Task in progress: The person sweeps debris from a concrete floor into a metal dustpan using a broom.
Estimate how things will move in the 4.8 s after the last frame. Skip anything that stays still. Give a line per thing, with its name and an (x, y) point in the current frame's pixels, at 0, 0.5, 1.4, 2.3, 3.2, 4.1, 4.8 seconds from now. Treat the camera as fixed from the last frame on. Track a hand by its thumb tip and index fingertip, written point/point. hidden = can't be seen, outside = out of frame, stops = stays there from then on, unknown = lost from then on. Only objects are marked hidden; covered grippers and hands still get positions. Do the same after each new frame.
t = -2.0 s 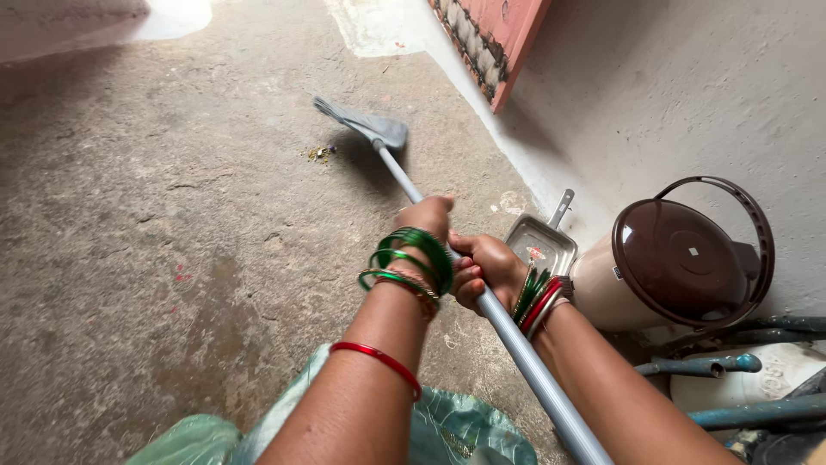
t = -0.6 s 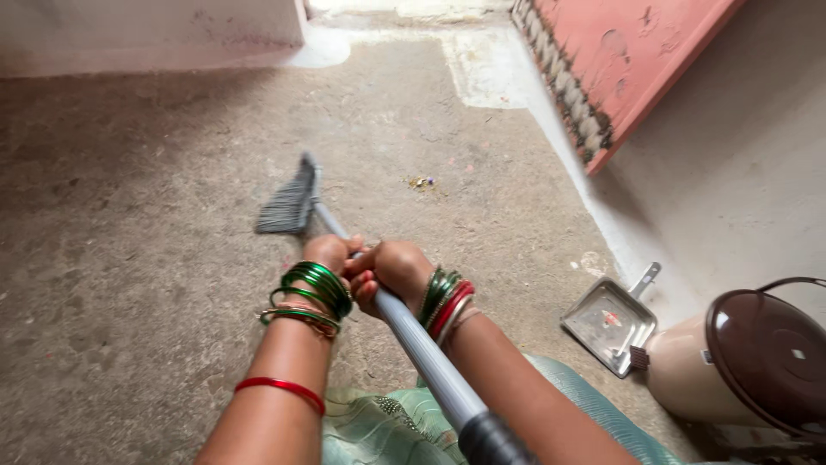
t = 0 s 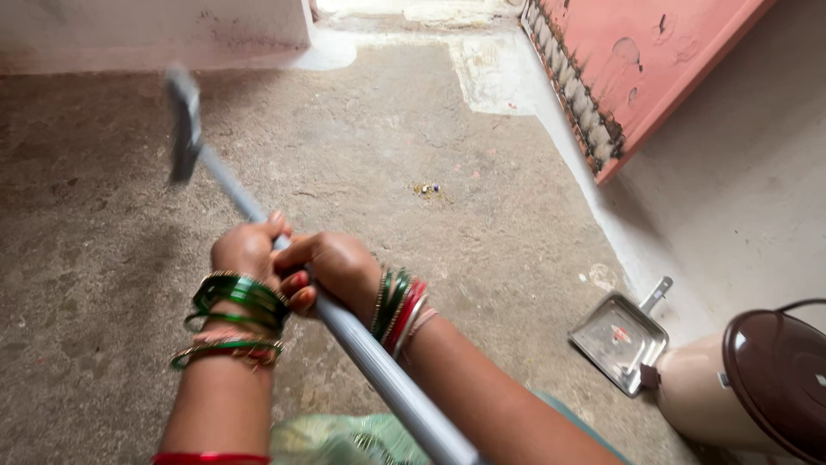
gray long-handled broom: (252, 211) (346, 220) (310, 216) (297, 199) (339, 185) (397, 203) (409, 224)
left hand: (279, 218)/(289, 232) (366, 222)/(372, 239) (325, 221)/(333, 236) (308, 206)/(318, 223) (338, 194)/(350, 208) (384, 213)/(395, 220) (389, 238)/(390, 246)
right hand: (285, 252)/(287, 260) (360, 250)/(363, 253) (323, 257)/(321, 260) (309, 243)/(309, 241) (326, 234)/(326, 232) (362, 244)/(359, 240) (377, 254)/(376, 254)

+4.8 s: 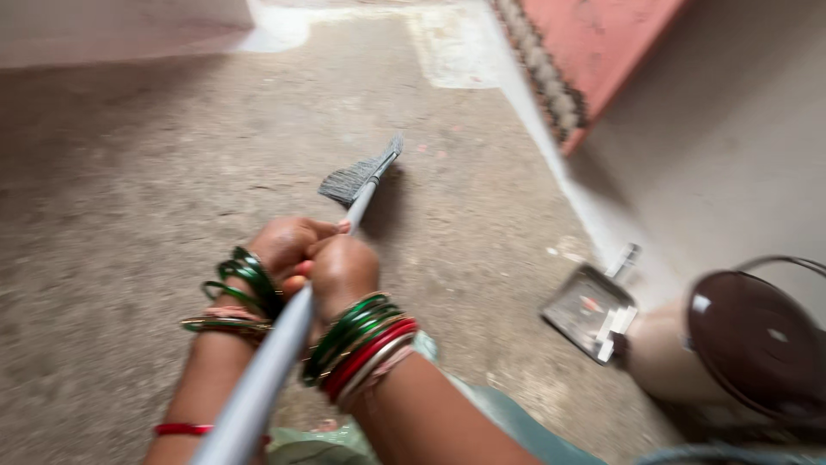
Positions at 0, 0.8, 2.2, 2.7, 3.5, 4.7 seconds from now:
gray long-handled broom: (355, 216) (300, 216) (372, 209) (262, 193) (351, 175) (333, 166)
left hand: (336, 232)/(339, 239) (268, 217)/(278, 224) (343, 231)/(361, 222) (258, 232)/(270, 230) (335, 186)/(354, 199) (349, 173)/(355, 182)
right hand: (318, 251)/(316, 252) (340, 241)/(331, 245) (337, 230)/(315, 242) (274, 225)/(256, 234) (317, 222)/(299, 236) (339, 211)/(334, 213)

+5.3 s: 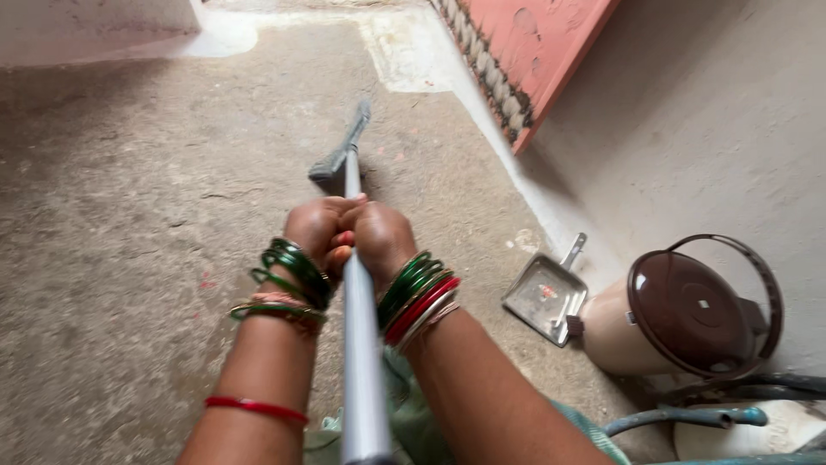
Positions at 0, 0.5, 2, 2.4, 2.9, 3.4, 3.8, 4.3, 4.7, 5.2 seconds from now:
gray long-handled broom: (352, 189) (266, 184) (381, 194) (355, 178) (149, 210) (297, 190) (305, 138) (314, 183) (368, 147) (317, 137)
left hand: (354, 193)/(346, 213) (279, 187)/(288, 200) (377, 197)/(369, 223) (360, 186)/(371, 196) (185, 221)/(198, 234) (313, 196)/(313, 213) (303, 144)/(314, 164) (328, 180)/(316, 206) (351, 158)/(368, 192) (318, 186)/(317, 188)
right hand: (333, 225)/(328, 223) (276, 216)/(271, 216) (364, 227)/(359, 220) (346, 222)/(342, 213) (188, 225)/(192, 220) (302, 221)/(304, 219) (302, 176)/(291, 182) (322, 213)/(312, 217) (349, 150)/(345, 156) (296, 149)/(316, 136)

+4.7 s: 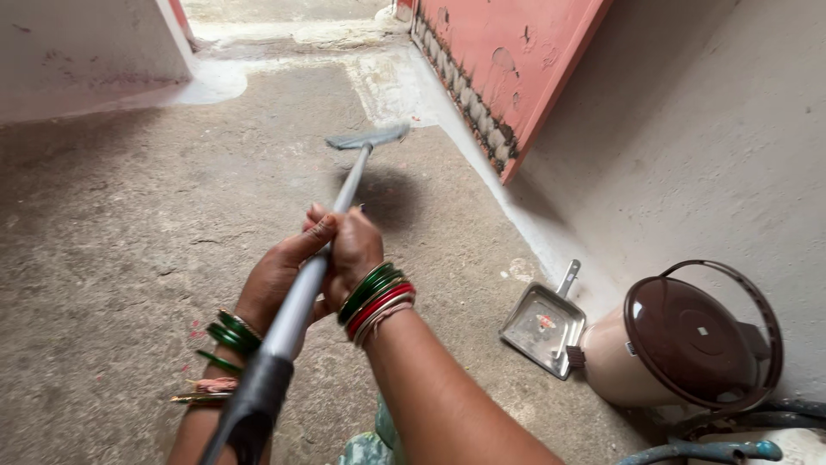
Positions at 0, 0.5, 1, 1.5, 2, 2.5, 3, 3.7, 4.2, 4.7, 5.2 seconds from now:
gray long-handled broom: (342, 203) (290, 199) (253, 208) (257, 238) (242, 231) (274, 204) (311, 221) (204, 232) (292, 235) (211, 212) (237, 240)
left hand: (325, 217)/(346, 246) (292, 250)/(294, 248) (255, 235)/(285, 244) (250, 216)/(271, 225) (259, 236)/(270, 239) (236, 222)/(250, 244) (265, 221)/(276, 250) (210, 241)/(215, 265) (285, 261)/(285, 279) (220, 244)/(245, 244) (266, 263)/(275, 272)
right hand: (323, 207)/(321, 212) (267, 215)/(291, 195) (243, 214)/(256, 226) (248, 200)/(255, 220) (261, 240)/(257, 268) (263, 223)/(255, 239) (281, 255)/(265, 260) (206, 262)/(210, 278) (277, 274)/(267, 283) (219, 259)/(209, 269) (263, 275)/(252, 283)

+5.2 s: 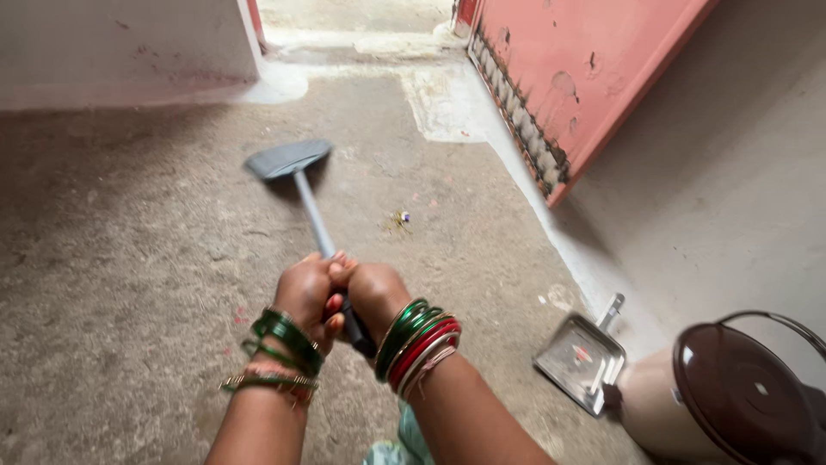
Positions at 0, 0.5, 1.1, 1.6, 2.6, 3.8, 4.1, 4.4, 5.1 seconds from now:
gray long-handled broom: (316, 226) (324, 206) (292, 223) (344, 213) (360, 213) (339, 204) (244, 194) (263, 226) (299, 194)
left hand: (339, 251)/(345, 262) (329, 244)/(348, 244) (315, 249)/(323, 255) (350, 231)/(356, 244) (351, 248)/(370, 241) (350, 233)/(358, 233) (282, 226)/(293, 219) (320, 240)/(330, 250) (331, 225)/(341, 229)
right hand: (335, 262)/(325, 270) (336, 252)/(322, 246) (316, 252)/(301, 266) (351, 238)/(333, 253) (351, 239)/(341, 245) (347, 237)/(333, 246) (289, 238)/(277, 251) (322, 256)/(314, 274) (330, 247)/(314, 237)

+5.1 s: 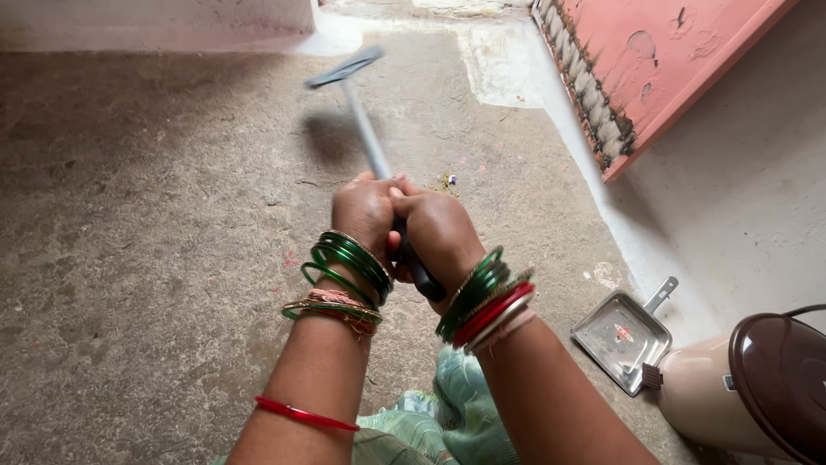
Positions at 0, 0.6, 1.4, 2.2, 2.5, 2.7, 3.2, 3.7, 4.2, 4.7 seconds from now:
gray long-handled broom: (370, 142) (383, 177) (392, 140) (461, 200) (492, 198) (472, 131) (467, 149) (494, 176) (494, 115) (508, 187)
left hand: (396, 178)/(406, 183) (413, 211)/(418, 220) (417, 162)/(419, 179) (498, 251)/(507, 258) (537, 250)/(554, 264) (512, 166)/(518, 185) (481, 189)/(492, 193) (539, 210)/(550, 230) (509, 159)/(519, 161) (508, 194)/(499, 224)
right hand: (397, 198)/(381, 187) (397, 222)/(386, 235) (412, 175)/(397, 183) (510, 257)/(512, 280) (552, 255)/(549, 278) (523, 181)/(524, 199) (499, 185)/(492, 195) (557, 230)/(532, 223) (507, 135)/(504, 151) (548, 245)/(527, 250)

